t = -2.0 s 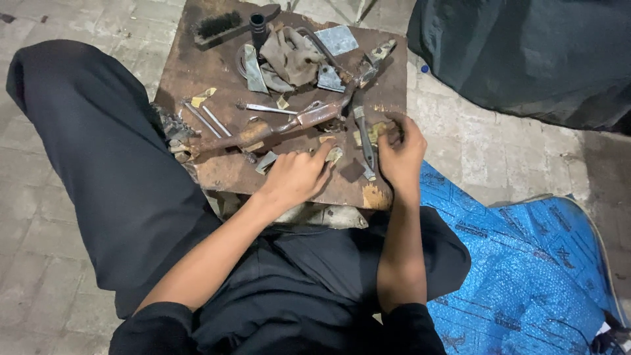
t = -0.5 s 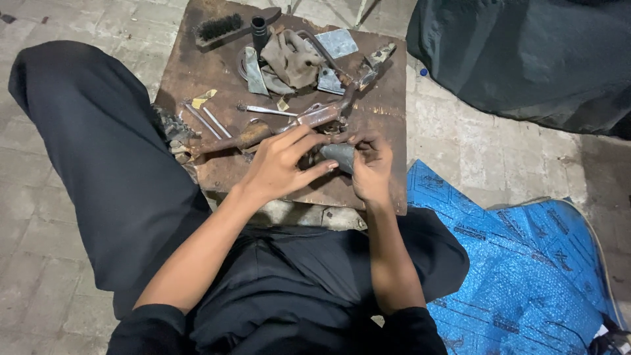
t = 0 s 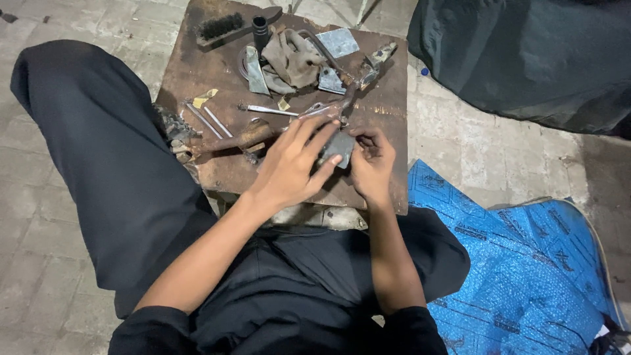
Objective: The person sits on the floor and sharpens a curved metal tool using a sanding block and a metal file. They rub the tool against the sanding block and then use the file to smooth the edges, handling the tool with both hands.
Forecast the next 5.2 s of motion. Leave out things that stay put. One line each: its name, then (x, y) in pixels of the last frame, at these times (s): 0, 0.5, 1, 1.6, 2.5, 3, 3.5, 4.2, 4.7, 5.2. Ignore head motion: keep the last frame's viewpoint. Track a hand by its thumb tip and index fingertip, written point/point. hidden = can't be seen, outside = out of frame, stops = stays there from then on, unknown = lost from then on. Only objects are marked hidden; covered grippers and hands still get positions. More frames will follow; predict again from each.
gray square sandpaper piece: (338, 149) (312, 117) (299, 107) (323, 132) (301, 118) (317, 124) (344, 118) (338, 117) (334, 132) (333, 133)
gray-handled flat paintbrush: (361, 147) (361, 147) (360, 136) (377, 128) (372, 123) (395, 140) (391, 142) (384, 152) (383, 143) (402, 135)
left hand: (340, 156)/(339, 125) (304, 126)/(306, 126) (291, 120)/(291, 113) (308, 138)/(313, 134) (287, 124)/(291, 113) (303, 126)/(310, 108) (334, 118)/(350, 104) (321, 112)/(336, 96) (317, 123)/(332, 110) (317, 124)/(332, 112)
right hand: (352, 137)/(351, 134) (368, 142)/(374, 133) (357, 145)/(363, 137) (375, 133)/(386, 122) (381, 123)/(372, 115) (429, 130)/(416, 126) (412, 131)/(405, 128) (394, 139)/(386, 137) (391, 128)/(384, 127) (421, 132)/(410, 129)

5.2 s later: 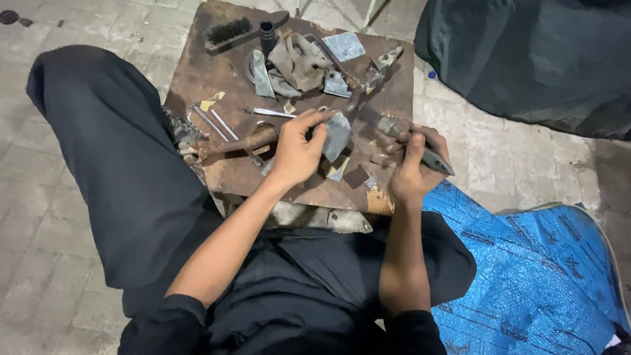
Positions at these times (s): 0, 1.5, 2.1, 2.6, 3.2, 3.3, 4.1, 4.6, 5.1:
gray square sandpaper piece: (336, 136) (332, 121) (339, 115) (336, 119) (348, 139) (348, 141) (328, 155) (322, 157) (319, 155)
gray-handled flat paintbrush: (404, 138) (404, 148) (380, 154) (392, 136) (361, 126) stops
left hand: (321, 126)/(336, 115) (311, 116)/(326, 103) (317, 117)/(325, 106) (316, 120)/(321, 110) (336, 147)/(335, 131) (334, 145)/(336, 133) (323, 156)/(331, 150) (323, 156)/(323, 158) (330, 154)/(330, 157)
right hand: (424, 135)/(413, 132) (425, 141)/(416, 137) (408, 149)/(398, 147) (382, 130)/(383, 118) (348, 150)/(356, 140) (345, 153)/(355, 144) (334, 160)/(340, 144) (330, 164)/(335, 162) (336, 158)/(337, 163)

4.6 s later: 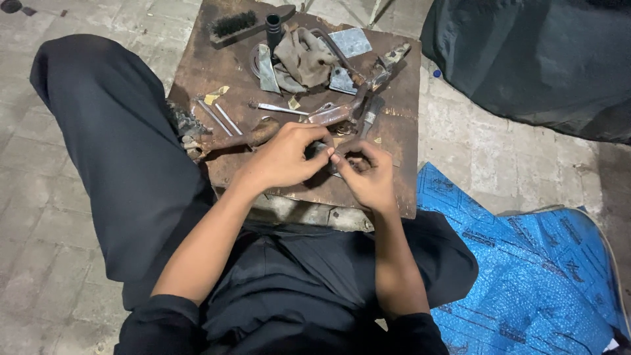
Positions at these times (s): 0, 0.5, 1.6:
gray square sandpaper piece: (324, 153) (322, 151) (324, 167)

